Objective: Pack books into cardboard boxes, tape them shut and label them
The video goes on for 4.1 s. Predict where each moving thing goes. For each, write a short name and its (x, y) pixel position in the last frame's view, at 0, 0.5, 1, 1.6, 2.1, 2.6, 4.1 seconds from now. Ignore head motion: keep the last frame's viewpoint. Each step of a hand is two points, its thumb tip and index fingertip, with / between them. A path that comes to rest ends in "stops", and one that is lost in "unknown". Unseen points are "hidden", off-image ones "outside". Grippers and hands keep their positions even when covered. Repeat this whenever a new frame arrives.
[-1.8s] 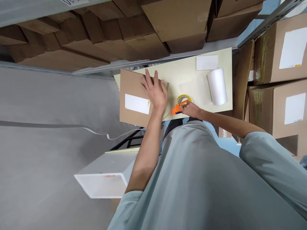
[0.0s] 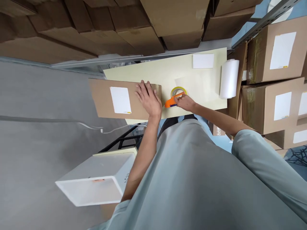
brown cardboard box with white label: (125, 99) (126, 95) (129, 97) (133, 97) (138, 97) (136, 99) (134, 99)
orange and blue tape dispenser: (176, 98) (199, 89) (178, 86) (175, 101) (202, 86) (183, 80) hidden
left hand: (154, 89)/(148, 81) (159, 104)/(160, 95) (158, 113)/(159, 109) (151, 80)/(149, 72) (163, 98)/(168, 91) (170, 104)/(174, 99) (156, 97)/(152, 84)
right hand: (179, 102)/(174, 97) (197, 97)/(196, 91) (179, 92)/(178, 85) (180, 103)/(175, 100) (198, 93)/(198, 88) (178, 87)/(181, 82) (172, 60)/(172, 46)

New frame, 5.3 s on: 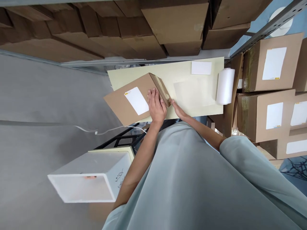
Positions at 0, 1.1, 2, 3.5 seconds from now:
brown cardboard box with white label: (137, 99) (140, 98) (138, 93) (133, 94)
left hand: (162, 100)/(158, 89) (141, 101)/(133, 90) unknown
right hand: (171, 96)/(168, 96) (166, 89)/(164, 85) (157, 108)/(162, 100) (205, 66)/(208, 67)

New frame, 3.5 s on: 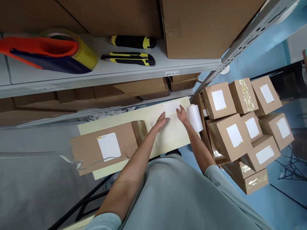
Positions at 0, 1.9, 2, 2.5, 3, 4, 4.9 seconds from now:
white adhesive label with yellow mark: (171, 107) (159, 111) (159, 111) (148, 132) (108, 168) outside outside
left hand: (169, 118)/(165, 111) (154, 111)/(154, 113) (154, 111)/(154, 113) (141, 136)/(138, 138) (71, 192)/(97, 167) outside outside
right hand: (175, 106)/(179, 104) (167, 111)/(164, 103) (166, 112)/(164, 103) (160, 110)/(163, 104) (101, 178)/(127, 168) outside/(66, 212) outside

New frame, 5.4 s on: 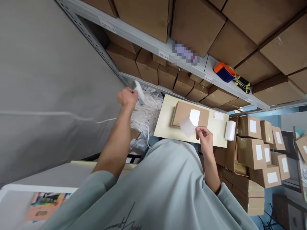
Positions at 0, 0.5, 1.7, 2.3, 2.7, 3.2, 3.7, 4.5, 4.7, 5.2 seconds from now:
white adhesive label with yellow mark: (188, 127) (199, 121) (213, 119) (211, 124) (210, 123) (199, 117) (197, 117) stops
white label backing paper: (140, 91) (111, 99) hidden hidden hidden hidden hidden hidden hidden hidden
left hand: (135, 92)/(134, 93) (173, 91)/(171, 93) (206, 122)/(202, 122) (201, 117)/(197, 114) (200, 122)/(198, 123) (192, 118)/(190, 118) stops
right hand: (196, 128)/(195, 131) (207, 125)/(204, 128) (216, 117)/(214, 118) (215, 128)/(214, 131) (215, 121)/(213, 122) (203, 110)/(201, 110) (201, 110)/(198, 111) (201, 110)/(198, 111) (201, 111)/(198, 112) (198, 109)/(195, 110)

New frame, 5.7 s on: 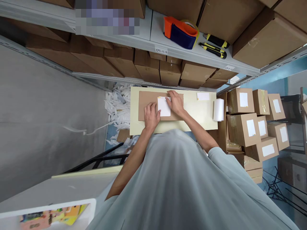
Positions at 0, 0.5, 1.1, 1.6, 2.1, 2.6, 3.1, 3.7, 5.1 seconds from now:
brown cardboard box with white label: (161, 106) (161, 106) (161, 106) (161, 106) (161, 106) (161, 106) (158, 103) (159, 114) (201, 173)
left hand: (160, 109)/(157, 102) (158, 106)/(158, 96) (162, 106)/(160, 95) (160, 114)/(159, 102) (162, 111)/(160, 97) (158, 111)/(157, 99) (144, 112)/(140, 109) (141, 108)/(138, 107) (208, 171)/(206, 162)
right hand: (167, 98)/(166, 92) (166, 107)/(166, 99) (165, 111)/(164, 101) (165, 110)/(165, 100) (164, 112)/(164, 101) (166, 110)/(165, 101) (174, 119)/(176, 112) (178, 110)/(179, 113) (213, 200)/(211, 196)

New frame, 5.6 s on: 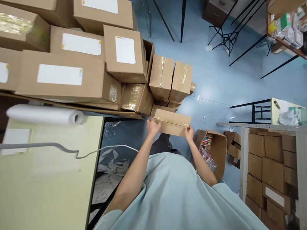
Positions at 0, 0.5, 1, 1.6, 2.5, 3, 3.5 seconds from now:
brown cardboard box with white label: (171, 122) (163, 109) (162, 107) (162, 107) hidden hidden hidden
left hand: (159, 123)/(155, 118) (156, 112)/(154, 109) (150, 115)/(149, 112) (114, 171)/(123, 170) outside outside unknown
right hand: (186, 126)/(186, 126) (171, 114)/(172, 111) (166, 110)/(167, 111) (133, 136)/(134, 133) outside outside outside

